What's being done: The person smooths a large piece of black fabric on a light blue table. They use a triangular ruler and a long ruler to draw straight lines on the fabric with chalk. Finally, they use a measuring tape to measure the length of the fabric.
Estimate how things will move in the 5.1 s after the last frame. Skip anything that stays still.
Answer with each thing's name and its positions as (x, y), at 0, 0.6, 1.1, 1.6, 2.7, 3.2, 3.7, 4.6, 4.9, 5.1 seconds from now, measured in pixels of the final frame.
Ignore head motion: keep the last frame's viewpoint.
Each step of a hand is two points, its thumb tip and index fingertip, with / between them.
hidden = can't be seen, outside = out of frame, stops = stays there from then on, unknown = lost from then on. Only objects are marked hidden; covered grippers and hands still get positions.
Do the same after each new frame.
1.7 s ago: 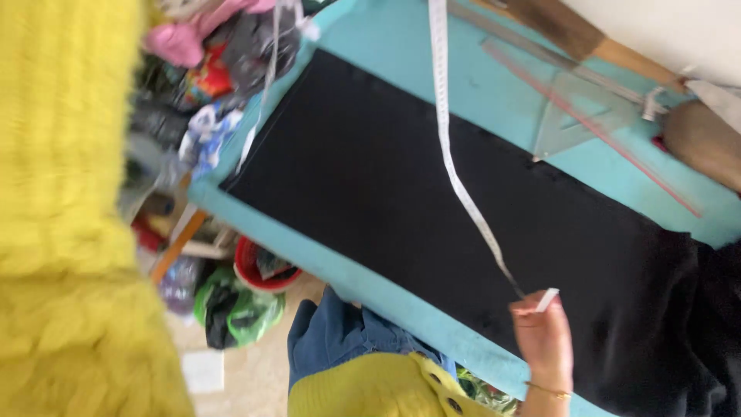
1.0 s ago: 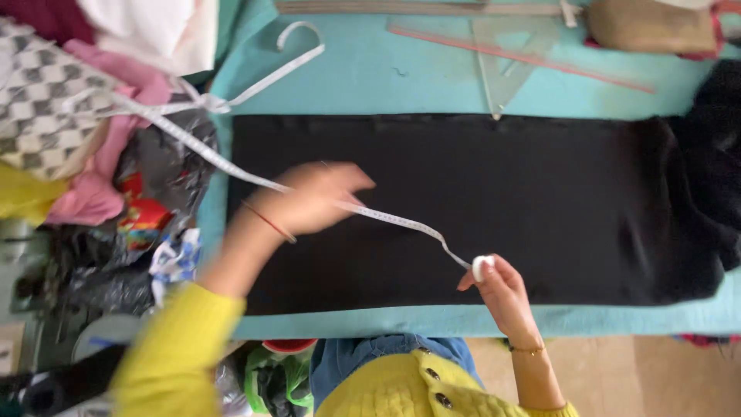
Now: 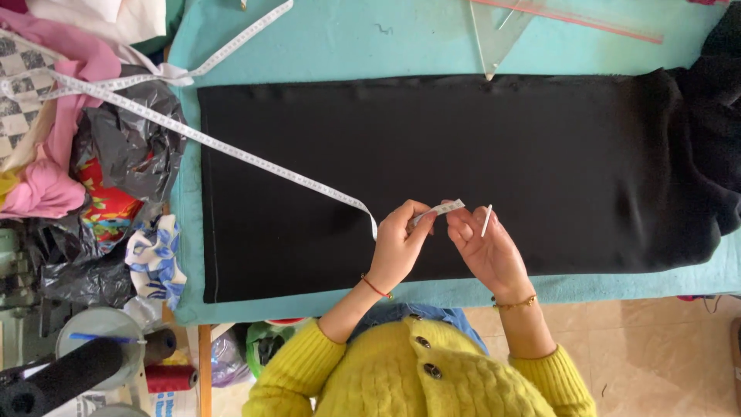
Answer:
white measuring tape: (214, 144) (199, 158) (316, 222) (371, 200) (281, 223) (241, 234) (282, 236) (318, 232) (325, 228) (325, 229)
white tailor's chalk: (486, 220) (508, 232) (444, 265) (503, 238) (467, 241) (525, 225) (520, 219) (563, 204) (563, 207) (569, 204)
left hand: (433, 215)/(434, 218) (432, 223)/(443, 233) (269, 159)/(282, 158) (123, 126)/(35, 112) (91, 222)/(89, 228) outside (222, 229)/(218, 227) (227, 240)/(216, 236) (221, 242)/(201, 240) (215, 245)/(202, 242)
right hand: (492, 216)/(481, 224) (474, 233)/(465, 203) (441, 271)/(438, 278) (508, 239)/(507, 231) (467, 239)/(477, 249) (518, 230)/(521, 236) (512, 222)/(520, 233) (559, 204)/(557, 216) (566, 202)/(556, 204) (574, 202)/(566, 204)

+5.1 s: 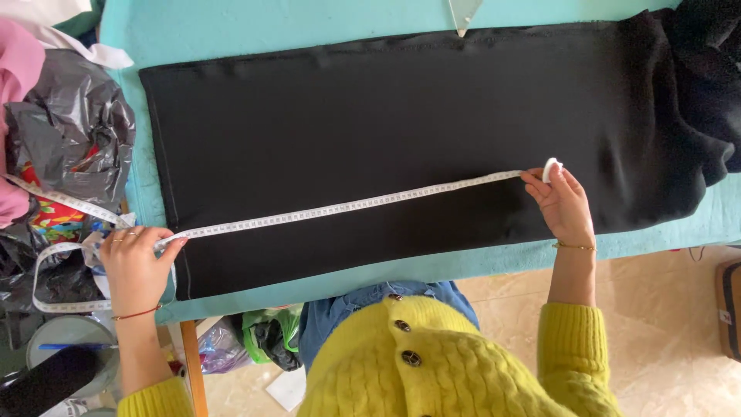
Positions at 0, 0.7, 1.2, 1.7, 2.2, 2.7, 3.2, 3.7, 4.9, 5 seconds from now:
white measuring tape: (295, 217) (299, 227) (309, 224) (310, 217) (315, 218) (311, 218) (319, 216) (327, 210) stops
white tailor's chalk: (550, 169) (560, 179) (538, 164) (538, 164) (538, 164) (538, 164) (543, 165) (560, 194) (590, 197) (588, 198)
left hand: (183, 241)/(168, 240) (197, 249)/(198, 232) (200, 243)/(189, 244) (183, 242)/(175, 241) (187, 237)/(177, 243) (190, 237)/(177, 238) (189, 232)/(177, 234) (193, 228)/(186, 228) (190, 228)/(180, 227) (189, 228)/(179, 228)
right hand: (553, 167)/(546, 170) (557, 176)/(551, 183) (543, 180)/(551, 177) (556, 188)/(561, 193) (583, 177)/(589, 181) (547, 165)/(555, 159) (529, 161)/(551, 156) (556, 184)/(558, 184) (587, 189)/(588, 184) (591, 191)/(593, 187)

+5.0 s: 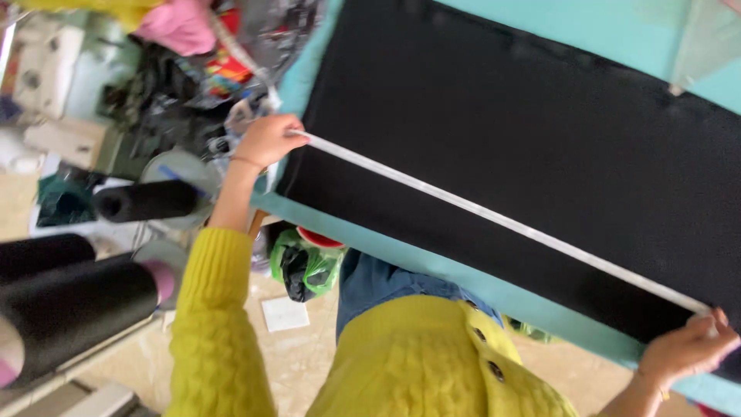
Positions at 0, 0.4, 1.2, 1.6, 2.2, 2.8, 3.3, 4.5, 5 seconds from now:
white measuring tape: (434, 191) (431, 188) (440, 193) (438, 193) (438, 190) (441, 191) (442, 193) (447, 193) (455, 198)
white tailor's chalk: (706, 324) (718, 325) (730, 332) (729, 334) (735, 337) (736, 338) (733, 338) (737, 337) outside
right hand: (716, 320)/(719, 318) (729, 321)/(730, 324) outside outside outside outside outside/(736, 347) outside outside

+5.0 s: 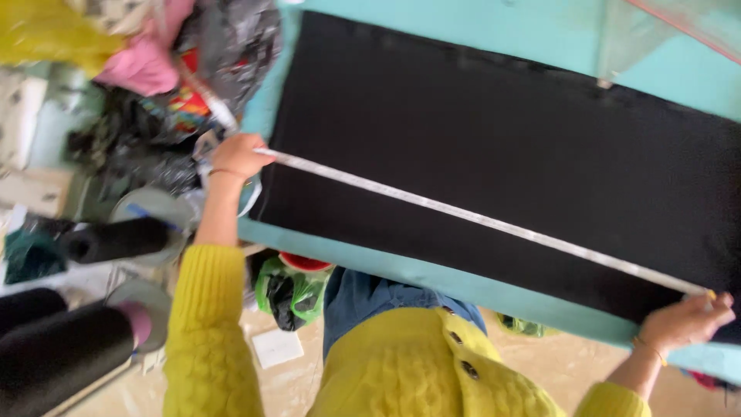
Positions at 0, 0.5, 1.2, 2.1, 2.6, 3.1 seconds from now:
white measuring tape: (423, 202) (419, 202) (437, 199) (384, 204) stops
white tailor's chalk: (702, 301) (696, 303) (687, 290) (625, 200) stops
left hand: (274, 157)/(264, 155) (259, 158)/(250, 154) (257, 149)/(244, 148) stops
right hand: (710, 300)/(723, 297) (708, 301)/(711, 299) (710, 287)/(708, 289) (725, 251)/(727, 224) outside (715, 234)/outside

